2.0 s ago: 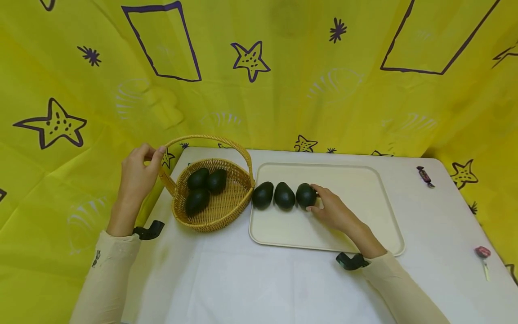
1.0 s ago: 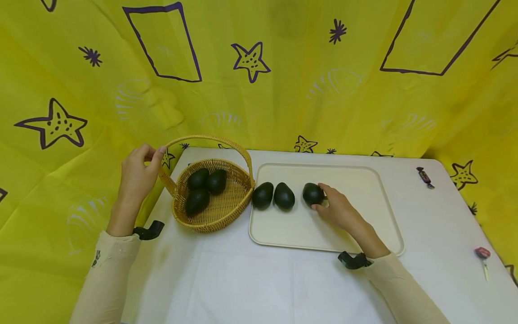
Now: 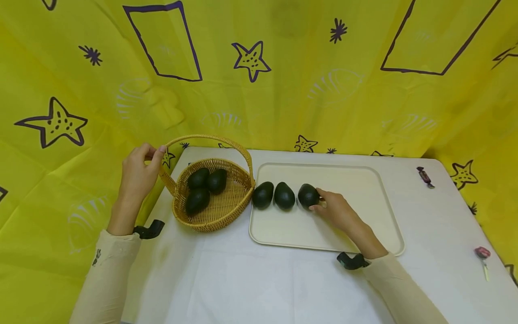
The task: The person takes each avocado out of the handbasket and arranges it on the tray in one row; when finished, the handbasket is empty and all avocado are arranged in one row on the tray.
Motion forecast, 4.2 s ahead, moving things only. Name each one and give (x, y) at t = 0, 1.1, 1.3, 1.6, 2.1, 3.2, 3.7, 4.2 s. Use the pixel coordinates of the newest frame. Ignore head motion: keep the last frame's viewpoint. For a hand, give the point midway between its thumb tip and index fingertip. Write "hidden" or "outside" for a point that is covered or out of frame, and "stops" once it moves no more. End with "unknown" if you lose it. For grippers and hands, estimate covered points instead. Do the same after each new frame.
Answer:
right hand: (318, 198) (316, 199) (315, 198) (310, 193) (265, 197) (214, 185) stops

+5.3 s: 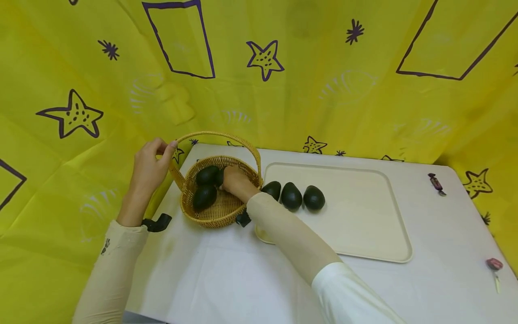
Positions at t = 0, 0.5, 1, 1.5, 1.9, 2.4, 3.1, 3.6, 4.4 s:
dark green avocado: (220, 177) (222, 177) (223, 178) (226, 179) (224, 181) (234, 191) (307, 195) (340, 196) (336, 201)
right hand: (227, 185) (229, 184) (230, 183) (231, 182) (229, 179) (242, 191) (317, 196) (351, 196) (345, 201)

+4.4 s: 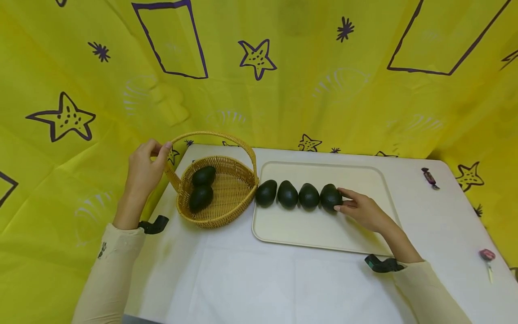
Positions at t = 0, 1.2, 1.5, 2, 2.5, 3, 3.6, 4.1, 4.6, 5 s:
right hand: (341, 198) (323, 194) (289, 197) (237, 192) (202, 195) (196, 192) (208, 193) stops

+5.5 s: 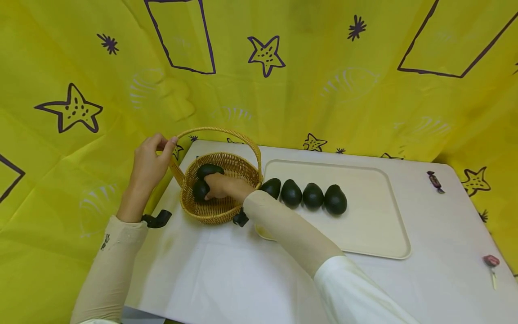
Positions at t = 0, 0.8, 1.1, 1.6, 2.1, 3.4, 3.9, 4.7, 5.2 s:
dark green avocado: (201, 189) (200, 189) (202, 191) (208, 187) (228, 192) (364, 192) (362, 203) stops
right hand: (208, 192) (207, 193) (207, 193) (214, 186) (233, 192) (373, 194) (371, 203) stops

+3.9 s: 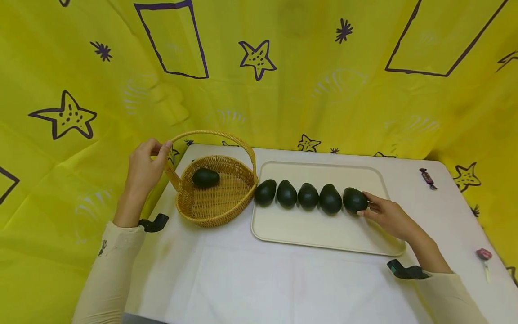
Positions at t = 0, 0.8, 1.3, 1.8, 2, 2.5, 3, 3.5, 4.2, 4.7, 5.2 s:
right hand: (365, 201) (362, 201) (363, 201) (364, 200) (364, 199) (365, 199) (356, 190) (303, 187) (228, 187) (211, 180) (209, 179)

